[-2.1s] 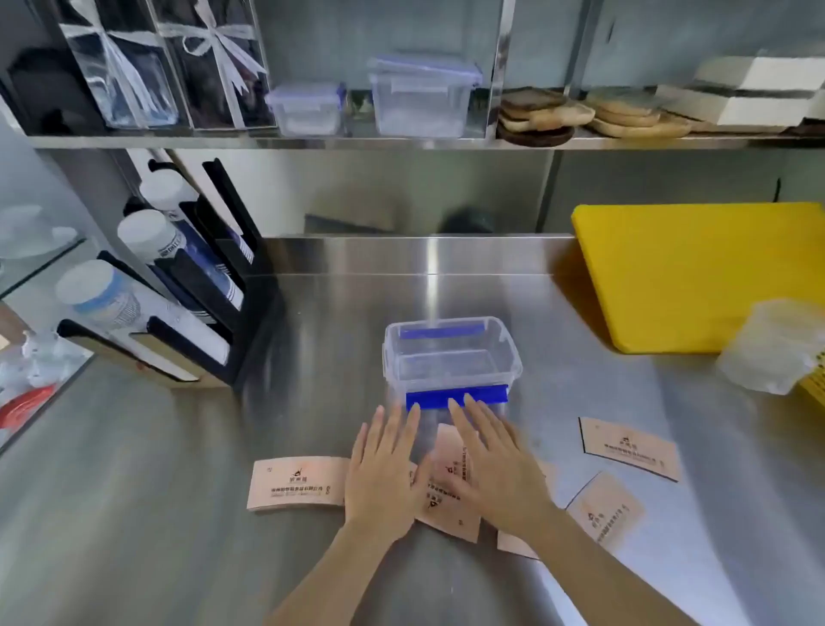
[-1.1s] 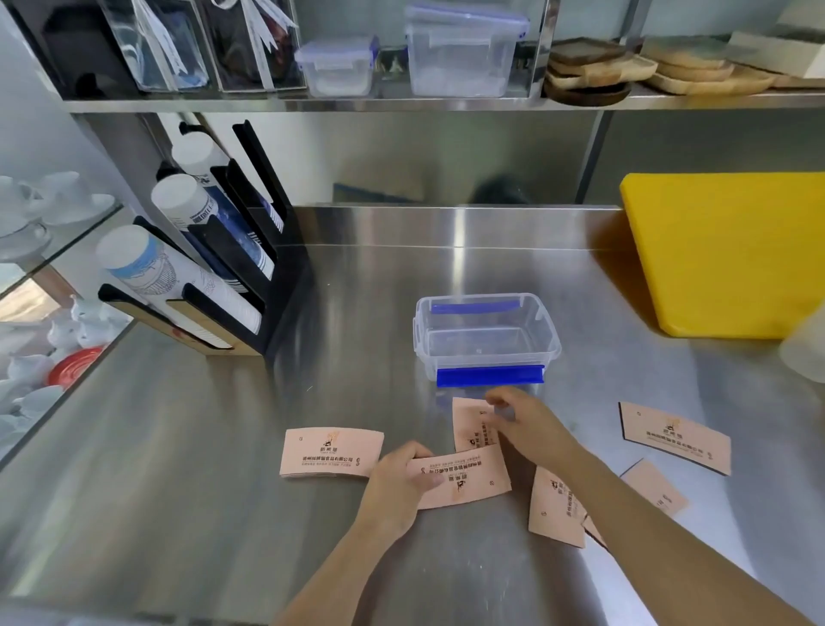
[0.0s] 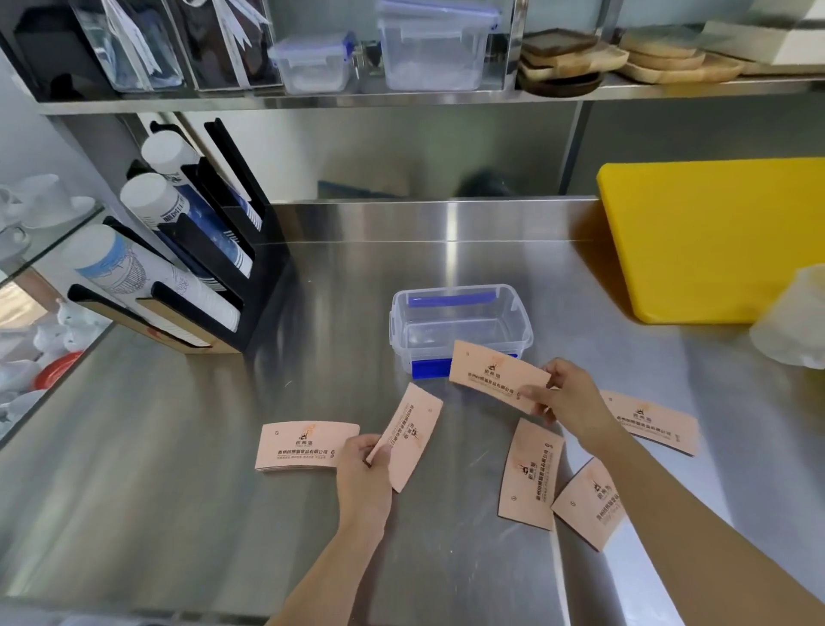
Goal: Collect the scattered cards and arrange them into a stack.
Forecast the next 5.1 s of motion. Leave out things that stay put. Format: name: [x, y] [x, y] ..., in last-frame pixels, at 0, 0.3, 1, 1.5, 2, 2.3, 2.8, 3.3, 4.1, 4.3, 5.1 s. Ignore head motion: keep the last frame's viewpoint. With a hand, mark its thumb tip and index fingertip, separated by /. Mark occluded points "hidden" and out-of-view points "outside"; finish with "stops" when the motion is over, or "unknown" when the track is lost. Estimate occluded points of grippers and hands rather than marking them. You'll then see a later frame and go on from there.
pink printed card: [406, 436] [406, 416] [403, 420] hidden hidden hidden hidden hidden hidden hidden hidden
pink printed card: [499, 376] [479, 385] [442, 405] [444, 424] [432, 426] [434, 420] hidden hidden hidden hidden hidden
pink printed card: [531, 474] [531, 474] [531, 474] [531, 474] [531, 474] [539, 488] [456, 435] [470, 438] [506, 431] [491, 430] hidden
pink printed card: [594, 501] [594, 501] [594, 501] [594, 501] [594, 501] [594, 501] [594, 501] [594, 501] [616, 518] [588, 446] [522, 454]
left hand: [383, 448]/[386, 441] [391, 444]/[396, 417] [436, 446]/[436, 437] [408, 421]/[400, 412] [397, 442]/[400, 432] [401, 434]/[403, 426] [402, 443]/[406, 436] [423, 450]/[428, 434] [452, 432]/[464, 434] [447, 432]/[457, 436] [467, 453]/[468, 444]
right hand: [516, 386]/[531, 383] [504, 406]/[508, 399] [461, 434]/[469, 429] [475, 430]/[476, 431] [492, 461]/[495, 403] [524, 471]/[530, 437] [481, 423]/[491, 411] [494, 423]/[505, 417] [596, 502]/[609, 472] [594, 453]/[612, 449] [532, 451]/[545, 440]

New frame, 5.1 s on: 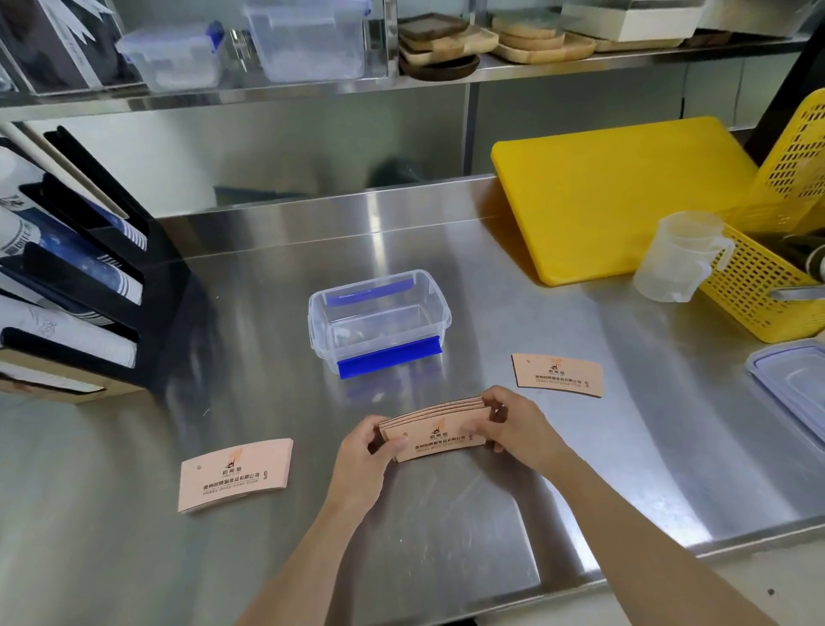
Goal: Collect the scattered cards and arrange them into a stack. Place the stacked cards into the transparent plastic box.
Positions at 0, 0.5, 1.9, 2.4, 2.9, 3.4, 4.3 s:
pink printed card: [438, 432] [408, 417] hidden hidden hidden hidden hidden
pink printed card: [558, 374] [547, 369] [386, 421] [378, 424] [375, 418] [269, 422] [226, 465]
small stack of pink cards: [235, 474] [235, 474] [235, 474] [235, 474] [235, 474] [235, 474] [228, 492]
left hand: [404, 441]/[403, 432] [379, 433]/[377, 425] [354, 427]/[350, 412] [338, 425]/[339, 417] [333, 425]/[339, 429] [226, 427]/[240, 437] [186, 468]/[192, 482]
right hand: [464, 424]/[474, 412] [550, 387]/[563, 357] [412, 416]/[429, 395] [417, 421]/[413, 412] [413, 415]/[407, 407] [316, 414]/[321, 424] [271, 453]/[287, 473]

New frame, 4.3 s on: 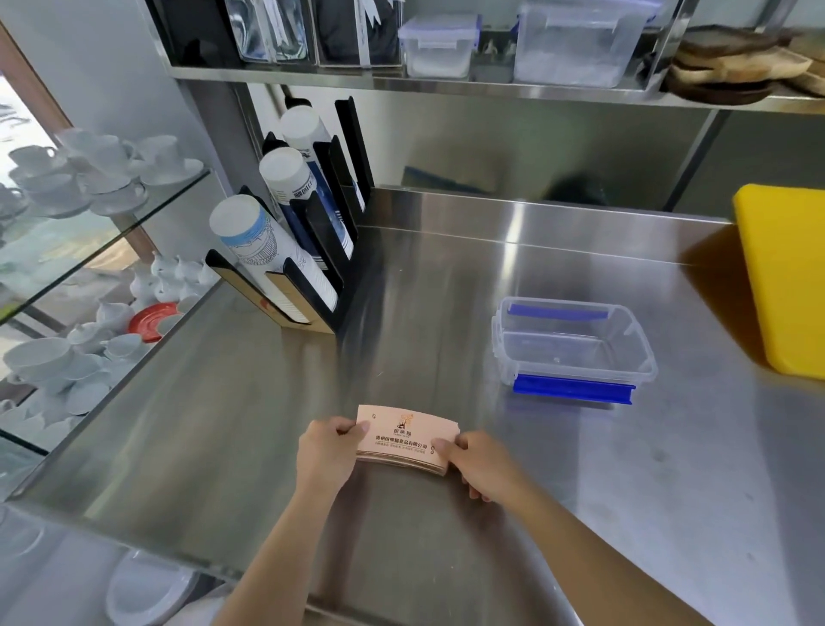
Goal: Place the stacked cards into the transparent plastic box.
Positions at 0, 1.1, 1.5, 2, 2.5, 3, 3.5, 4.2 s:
pink printed card: [406, 435] [414, 459] [415, 461] [421, 475] [413, 476] [422, 475] [420, 469] [553, 338]
small stack of pink cards: [404, 461] [410, 430] [411, 430] [418, 446] [409, 449] [421, 448] [422, 444] hidden
left hand: [363, 420]/[365, 434] [394, 432]/[385, 418] [369, 416]/[385, 405] [378, 433]/[396, 435] [384, 493]/[376, 443] [384, 486]/[377, 452] [385, 486]/[376, 449] [510, 335]/[484, 353]
right hand: [438, 439]/[451, 465] [426, 439]/[437, 427] [446, 415]/[434, 420] [458, 432]/[446, 439] [459, 429]/[446, 438] [437, 470]/[450, 433] [464, 479]/[474, 443] [601, 352]/[620, 338]

